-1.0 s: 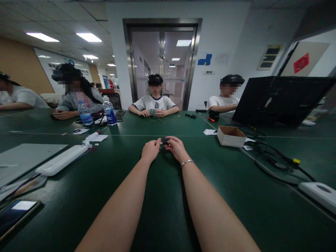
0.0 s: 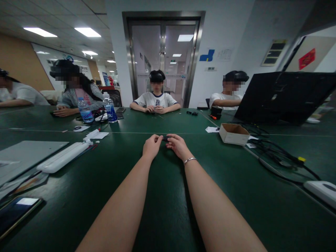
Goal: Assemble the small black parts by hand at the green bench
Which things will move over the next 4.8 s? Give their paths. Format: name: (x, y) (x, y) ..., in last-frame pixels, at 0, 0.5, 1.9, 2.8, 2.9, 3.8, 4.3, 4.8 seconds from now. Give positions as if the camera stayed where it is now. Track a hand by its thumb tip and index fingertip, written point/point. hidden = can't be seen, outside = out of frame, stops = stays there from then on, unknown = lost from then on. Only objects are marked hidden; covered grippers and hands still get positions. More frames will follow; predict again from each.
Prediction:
left hand: (162, 136)/(161, 140) (160, 137)/(161, 138) (160, 136)/(160, 138) (158, 133)/(157, 143) (157, 134)/(157, 144) (159, 135)/(158, 144) (166, 143)/(165, 141) (165, 139)/(165, 135)

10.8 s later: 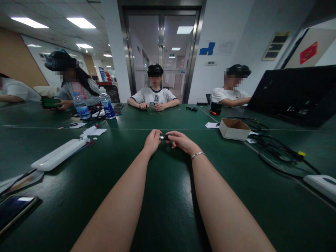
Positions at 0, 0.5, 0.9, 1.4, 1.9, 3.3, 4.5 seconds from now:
left hand: (159, 132)/(161, 134) (161, 135)/(163, 135) (162, 133)/(163, 135) (161, 130)/(163, 140) (162, 132)/(164, 140) (165, 135)/(166, 137) unknown
right hand: (167, 137)/(166, 135) (168, 137)/(166, 134) (169, 137)/(167, 134) (169, 137)/(167, 134) (169, 137)/(168, 133) (163, 144)/(165, 142) (168, 205)/(145, 201)

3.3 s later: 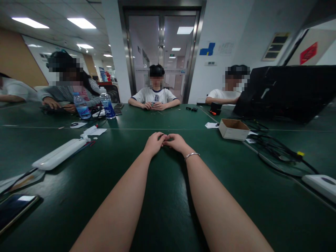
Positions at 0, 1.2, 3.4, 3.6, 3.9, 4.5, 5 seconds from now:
right hand: (163, 144)/(165, 141) (167, 203)/(145, 199) (170, 147)/(167, 144) (167, 145)/(166, 142) (170, 143)/(168, 141) (169, 146)/(167, 141) (171, 141)/(171, 135)

